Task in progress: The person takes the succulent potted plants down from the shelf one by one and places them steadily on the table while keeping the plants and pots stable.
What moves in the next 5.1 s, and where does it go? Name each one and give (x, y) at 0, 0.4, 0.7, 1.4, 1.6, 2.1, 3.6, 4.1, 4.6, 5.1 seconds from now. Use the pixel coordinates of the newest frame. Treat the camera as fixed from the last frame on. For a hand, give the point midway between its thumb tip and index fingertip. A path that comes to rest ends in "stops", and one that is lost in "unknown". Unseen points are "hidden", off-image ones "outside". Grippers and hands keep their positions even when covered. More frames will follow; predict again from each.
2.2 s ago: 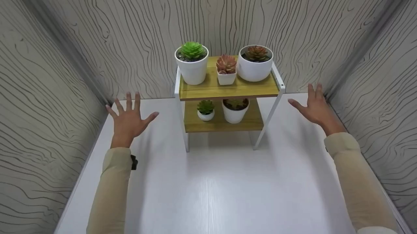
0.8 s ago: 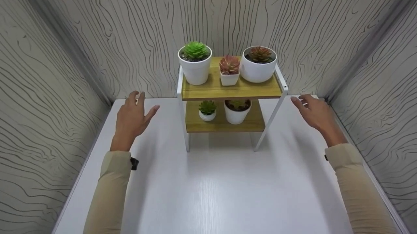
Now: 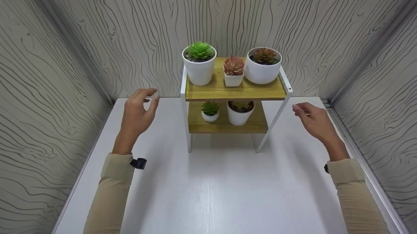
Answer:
left hand: (163, 100) (173, 113) (180, 113) (203, 101) (204, 94) (202, 76) (204, 63) (205, 62) (208, 62) (208, 57)
right hand: (299, 112) (297, 117) (295, 116) (282, 119) (278, 119) stops

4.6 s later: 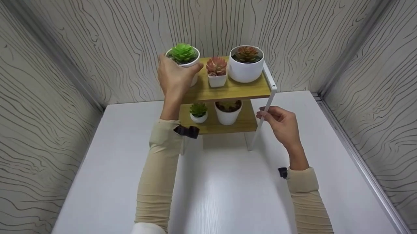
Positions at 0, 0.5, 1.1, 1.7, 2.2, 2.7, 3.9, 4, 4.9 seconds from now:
green succulent in round white pot: (183, 63) (183, 58) (184, 61) (186, 70) (188, 78) (192, 89) (186, 132) (184, 136) (182, 152)
left hand: (191, 64) (190, 58) (192, 62) (194, 72) (196, 80) (201, 91) (197, 137) (195, 140) (192, 157)

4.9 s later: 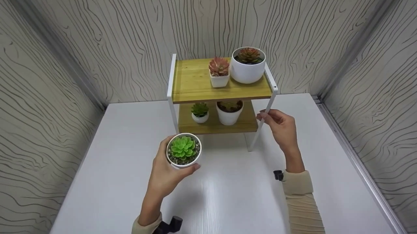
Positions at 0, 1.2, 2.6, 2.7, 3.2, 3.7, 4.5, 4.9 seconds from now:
green succulent in round white pot: (184, 151) (160, 151) (154, 140) stops
left hand: (193, 156) (168, 156) (161, 144) stops

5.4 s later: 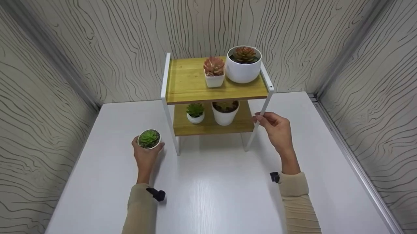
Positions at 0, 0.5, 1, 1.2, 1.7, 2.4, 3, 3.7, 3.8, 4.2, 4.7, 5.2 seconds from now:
green succulent in round white pot: (150, 141) (149, 142) (149, 143) (150, 144) (154, 148) stops
left hand: (156, 145) (156, 145) (155, 145) (154, 145) (147, 139) (149, 126) (156, 119) (175, 108) (178, 106) (188, 98) (197, 88) (208, 82)

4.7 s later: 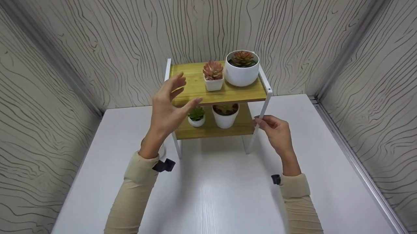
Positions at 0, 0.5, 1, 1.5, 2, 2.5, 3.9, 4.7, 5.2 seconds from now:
pink succulent in small square white pot: (213, 76) (213, 76) (213, 76) (213, 76) (213, 76) (213, 76) (209, 74) (198, 74) (195, 74)
left hand: (197, 92) (207, 86) (209, 79) (215, 78) (220, 80) (220, 82) (219, 82) (207, 83) (205, 84)

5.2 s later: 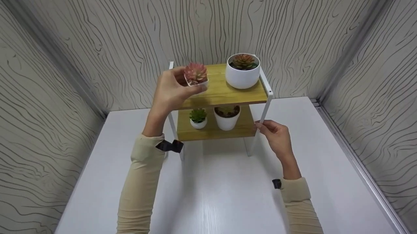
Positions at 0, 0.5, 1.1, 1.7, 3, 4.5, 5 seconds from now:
pink succulent in small square white pot: (196, 77) (201, 84) (202, 98) (201, 112) (186, 131) (173, 154) (162, 156)
left hand: (207, 87) (211, 94) (212, 107) (209, 120) (194, 139) (182, 159) (172, 161)

